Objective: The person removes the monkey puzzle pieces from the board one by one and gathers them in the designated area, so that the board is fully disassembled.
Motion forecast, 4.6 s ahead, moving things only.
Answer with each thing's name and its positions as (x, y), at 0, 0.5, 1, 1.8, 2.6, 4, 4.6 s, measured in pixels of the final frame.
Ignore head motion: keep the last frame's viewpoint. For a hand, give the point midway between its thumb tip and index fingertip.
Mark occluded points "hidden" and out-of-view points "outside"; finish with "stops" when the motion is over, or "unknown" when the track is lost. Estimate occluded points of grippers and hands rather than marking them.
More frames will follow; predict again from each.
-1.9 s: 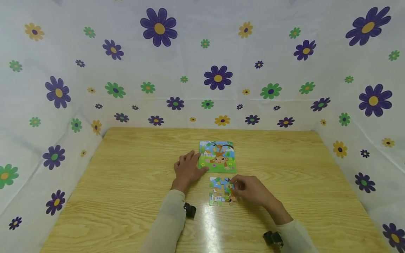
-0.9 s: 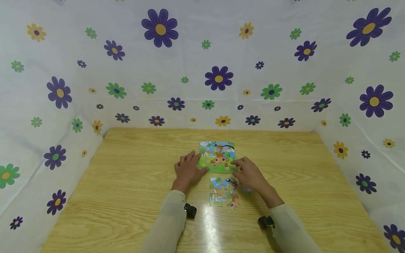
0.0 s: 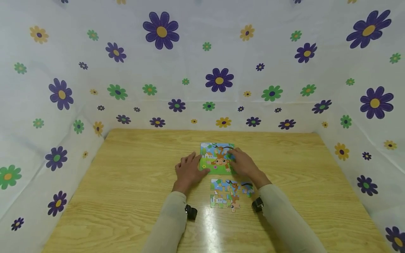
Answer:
blue puzzle piece with monkey eye and ear: (230, 157) (230, 157) (231, 156) (232, 169) (245, 189) (248, 203) (248, 203)
right hand: (229, 156) (228, 155) (229, 155) (234, 166) (247, 184) (247, 192) (230, 172)

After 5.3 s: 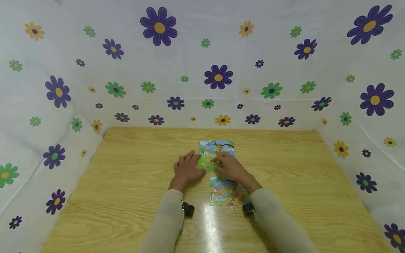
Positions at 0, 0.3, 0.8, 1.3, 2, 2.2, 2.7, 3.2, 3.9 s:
green corner puzzle piece with flowers: (206, 165) (205, 165) (206, 163) (205, 163) (210, 166) (213, 168) (218, 185) (218, 197) (216, 213)
right hand: (215, 164) (210, 163) (210, 162) (210, 163) (217, 161) (220, 165) (221, 176) (220, 189) (218, 203)

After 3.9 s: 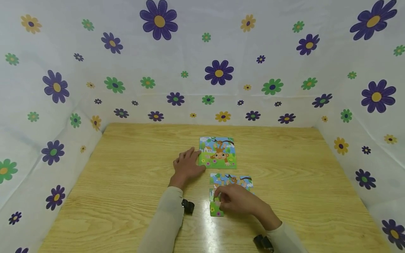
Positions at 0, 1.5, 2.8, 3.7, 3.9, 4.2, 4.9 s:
green edge puzzle piece with monkey mouth: (218, 164) (218, 163) (219, 162) (225, 172) (228, 178) (231, 184) (233, 206)
right hand: (218, 200) (220, 158) (222, 158) (231, 168) (233, 173) (234, 180) (238, 200)

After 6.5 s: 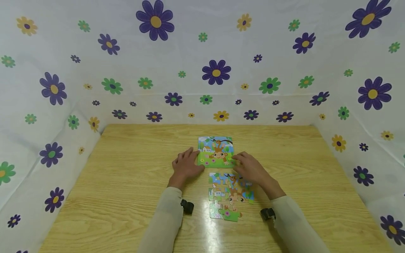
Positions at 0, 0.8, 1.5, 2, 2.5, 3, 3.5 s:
green corner puzzle piece with monkey hand: (229, 162) (229, 160) (229, 158) (231, 159) (243, 178) (249, 192) (250, 210)
right hand: (233, 162) (227, 159) (227, 156) (231, 156) (239, 172) (244, 187) (248, 200)

